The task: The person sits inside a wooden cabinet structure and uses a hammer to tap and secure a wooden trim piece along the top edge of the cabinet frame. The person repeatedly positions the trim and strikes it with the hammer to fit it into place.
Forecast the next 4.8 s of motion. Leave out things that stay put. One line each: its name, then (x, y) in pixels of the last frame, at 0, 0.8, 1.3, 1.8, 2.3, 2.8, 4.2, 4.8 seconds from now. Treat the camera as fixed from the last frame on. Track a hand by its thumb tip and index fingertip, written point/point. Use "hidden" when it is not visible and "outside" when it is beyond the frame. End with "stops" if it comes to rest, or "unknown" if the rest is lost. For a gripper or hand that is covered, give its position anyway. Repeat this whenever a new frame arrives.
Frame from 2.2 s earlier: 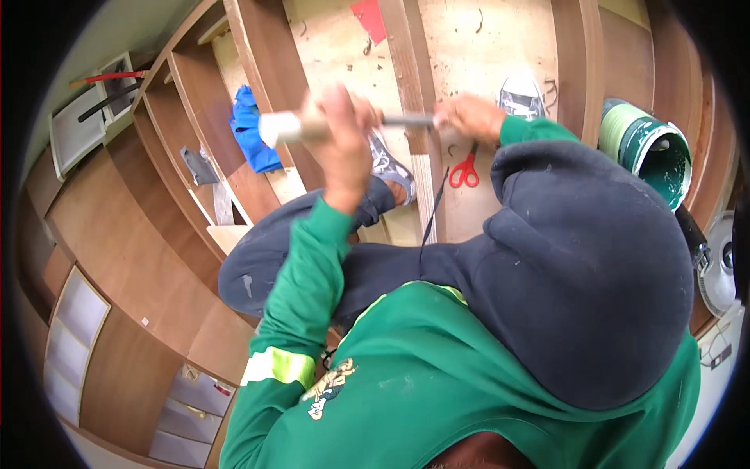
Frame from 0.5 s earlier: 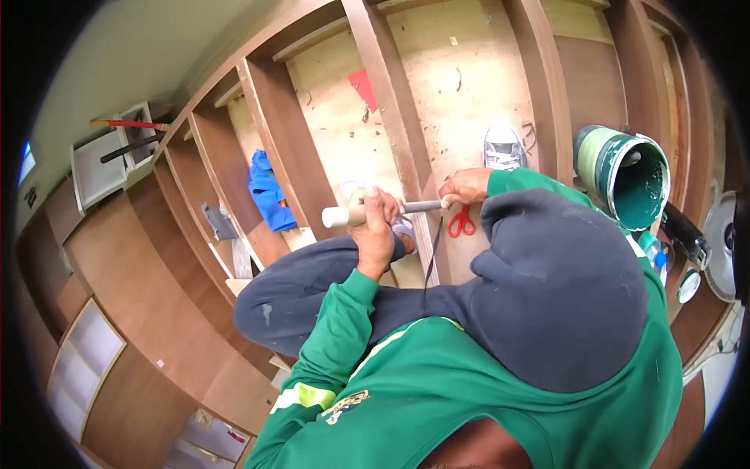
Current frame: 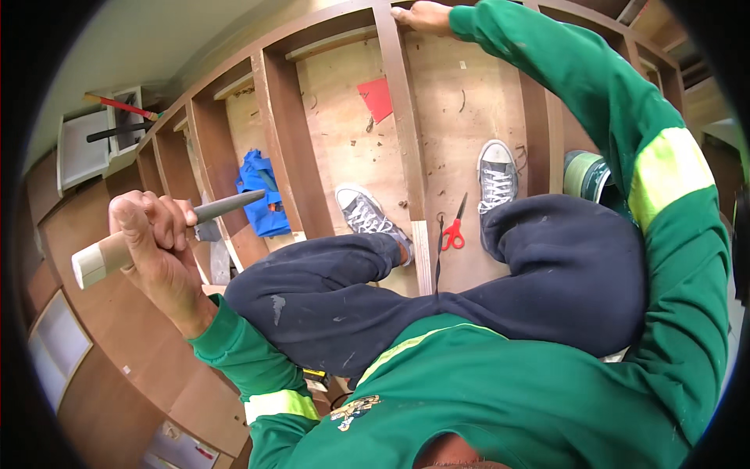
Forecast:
metal file with pale wooden handle: (173, 225) (171, 243) (178, 241) (205, 247) (223, 238) (226, 244) (233, 233) (238, 231)
left hand: (117, 203)/(150, 207) (124, 231)/(152, 223) (152, 199)/(167, 192) (195, 185)/(205, 189) (221, 185)/(223, 188) (229, 194)/(229, 195) (249, 178)/(244, 179) (256, 176)/(248, 176)
right hand: (403, 15)/(413, 20) (420, 24)/(439, 13) (401, 116)/(425, 103) (426, 137)/(441, 130) (425, 200)/(438, 194) (427, 143)/(430, 140) (420, 161)/(424, 164) (418, 162)/(426, 157)

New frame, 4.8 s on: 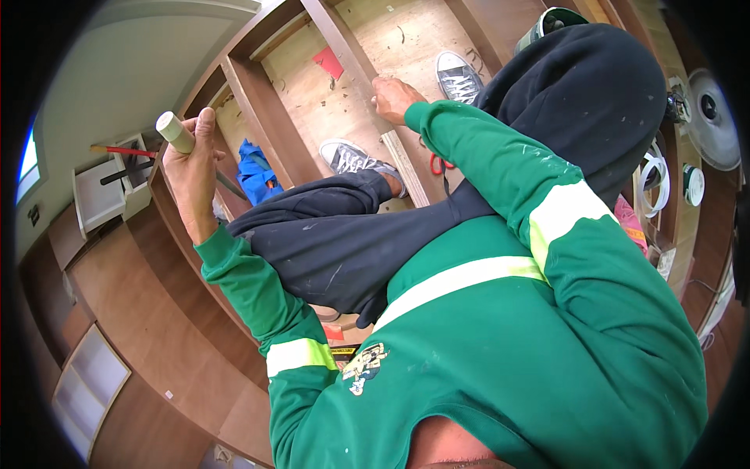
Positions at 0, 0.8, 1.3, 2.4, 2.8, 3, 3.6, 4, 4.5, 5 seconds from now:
metal file with pale wooden handle: (206, 165) (209, 174) (212, 168) (214, 177) (214, 173) (215, 177) (219, 168) (225, 153) (227, 150) (237, 138)
left hand: (209, 110)/(210, 123) (218, 114)/(217, 125) (219, 115)/(218, 125) (220, 128)/(221, 139) (226, 123)/(226, 137) (224, 125)/(225, 139) (235, 119)/(233, 134) (241, 110)/(239, 124) (250, 101)/(247, 116) (265, 95)/(258, 112)
right hand: (372, 98)/(381, 95) (367, 102)/(363, 87) (373, 101)/(385, 104) (378, 79)/(380, 85) (361, 66)/(370, 74) (369, 81)/(373, 86) (357, 69)/(360, 72) (357, 66)/(362, 69) (356, 66)/(366, 76) (352, 72)/(368, 84)

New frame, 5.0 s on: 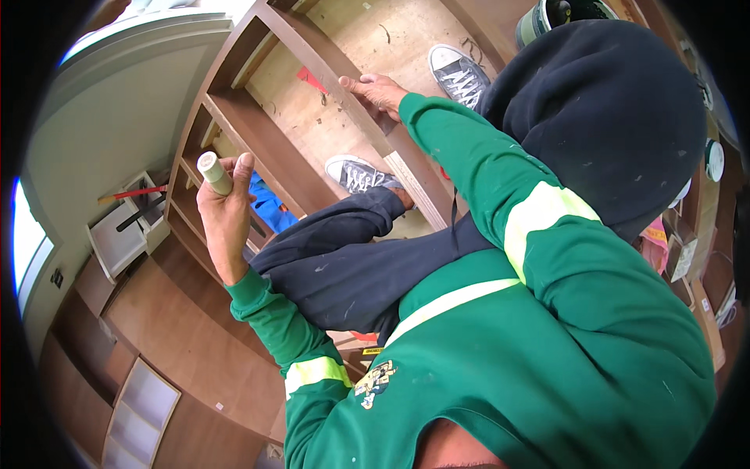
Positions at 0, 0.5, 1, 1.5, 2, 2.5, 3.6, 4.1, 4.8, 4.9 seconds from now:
metal file with pale wooden handle: (234, 209) (235, 211) (241, 219) (254, 66) (355, 28) (375, 78) (343, 38) (318, 35) (401, 141) (407, 162)
left hand: (248, 160)/(248, 172) (248, 163)/(247, 174) (251, 180)/(251, 190) (211, 152)/(204, 140) (397, 106)/(329, 107) (404, 111)/(369, 113) (371, 120)/(366, 109) (371, 120)/(366, 108) (369, 103)/(378, 92) (365, 104)/(375, 93)
right hand: (338, 91)/(360, 92) (349, 110)/(363, 91) (317, 62)/(314, 37) (312, 28)/(312, 23) (333, 34)/(328, 28) (374, 79)/(361, 76) (324, 34)/(322, 35) (296, 25)/(294, 34) (384, 128)/(385, 135) (391, 151)/(392, 156)

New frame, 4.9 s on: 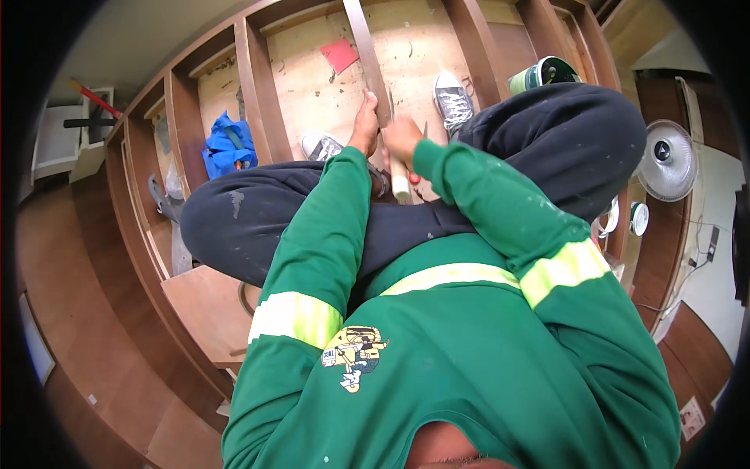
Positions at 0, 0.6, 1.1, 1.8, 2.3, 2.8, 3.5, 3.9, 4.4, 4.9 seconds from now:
metal file with pale wooden handle: (395, 147) (410, 149) (576, 121) (440, 93) (407, 93) (423, 93) (413, 94) (412, 72) (416, 76) (407, 86)
left hand: (373, 92)/(378, 91) (350, 80)/(376, 91) (363, 93)/(368, 101) (370, 114)/(376, 122) (367, 120)/(372, 130) (378, 114)/(379, 127) (372, 113)/(373, 125) (362, 107)/(364, 113) (355, 114)/(359, 119) (345, 117)/(335, 121)
right hand: (386, 132)/(383, 137) (403, 125)/(397, 129) (580, 71)/(557, 61) (423, 110)/(422, 106) (398, 108)/(398, 110) (412, 107)/(408, 110) (402, 110)/(401, 113) (405, 78)/(393, 83) (415, 79)/(397, 82) (397, 95)/(396, 96)

